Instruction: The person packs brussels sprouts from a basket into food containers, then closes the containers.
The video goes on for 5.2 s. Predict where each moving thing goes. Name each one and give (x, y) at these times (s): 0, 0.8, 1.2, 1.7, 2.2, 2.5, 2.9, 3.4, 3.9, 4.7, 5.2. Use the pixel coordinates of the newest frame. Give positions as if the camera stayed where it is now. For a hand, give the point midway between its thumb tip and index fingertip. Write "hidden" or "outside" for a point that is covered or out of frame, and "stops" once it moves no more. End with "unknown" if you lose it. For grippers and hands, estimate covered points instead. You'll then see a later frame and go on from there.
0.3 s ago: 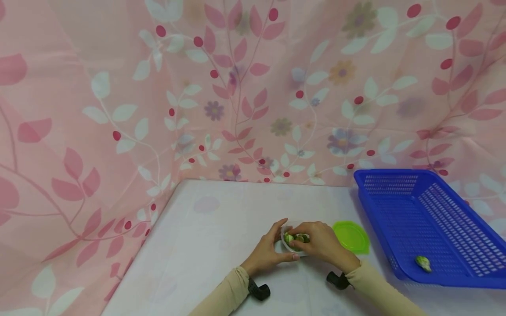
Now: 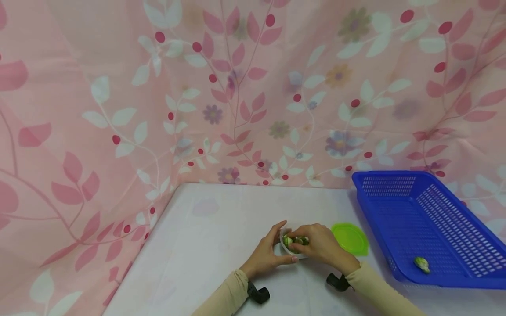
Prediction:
green brussels sprout: (421, 264) (421, 264) (421, 264) (421, 264) (421, 264) (421, 264) (422, 265) (420, 264) (415, 250) (405, 216) (393, 214)
right hand: (287, 244) (300, 236) (348, 219) (389, 221) (409, 245) (417, 254) (416, 261) (419, 265) (416, 253) (405, 216) (394, 213)

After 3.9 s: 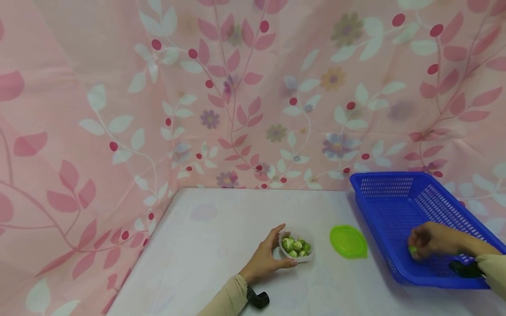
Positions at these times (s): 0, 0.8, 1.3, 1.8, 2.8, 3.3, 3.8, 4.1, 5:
green brussels sprout: (414, 251) (403, 216) (391, 215) (361, 223) (302, 235) (296, 236) stops
right hand: (415, 254) (403, 217) (392, 214) (361, 222) (299, 236) (294, 237) (292, 238) (292, 238) (296, 238)

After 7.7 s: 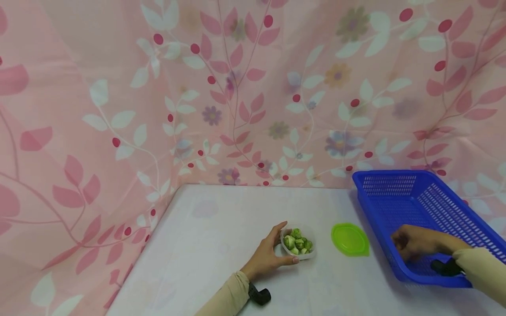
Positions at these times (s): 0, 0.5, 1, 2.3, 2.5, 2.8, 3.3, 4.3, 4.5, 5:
yellow-green brussels sprout: hidden hidden (395, 240) (369, 214) (360, 217) (343, 221) (321, 230) (305, 233) stops

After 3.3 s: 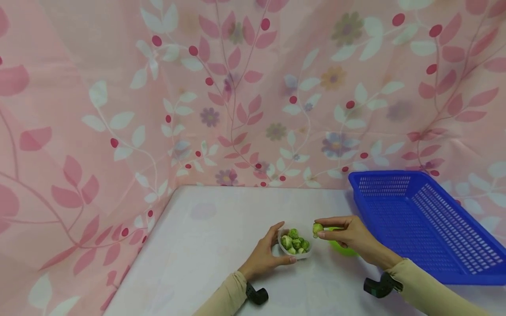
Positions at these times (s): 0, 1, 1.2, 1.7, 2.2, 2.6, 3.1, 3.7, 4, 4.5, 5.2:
yellow-green brussels sprout: (318, 229) (302, 233) stops
right hand: (317, 229) (300, 234) (299, 236) (299, 236) (299, 234) (299, 236) (299, 239) (299, 234) stops

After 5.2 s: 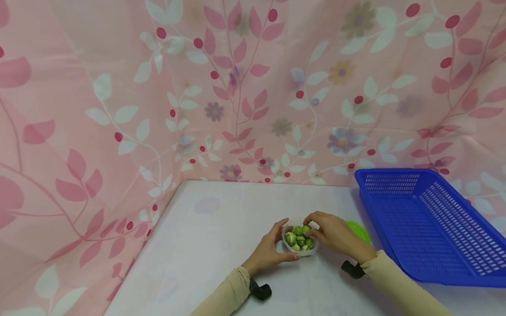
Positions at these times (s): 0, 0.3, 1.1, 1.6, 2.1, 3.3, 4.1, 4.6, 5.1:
green plastic lid: (358, 232) (358, 232) (358, 232) (358, 232) (358, 232) (354, 241) (330, 234) (302, 240) (300, 244)
right hand: (304, 231) (304, 232) (303, 230) (321, 214) (333, 223) (349, 237) (332, 229) (309, 232) (306, 228)

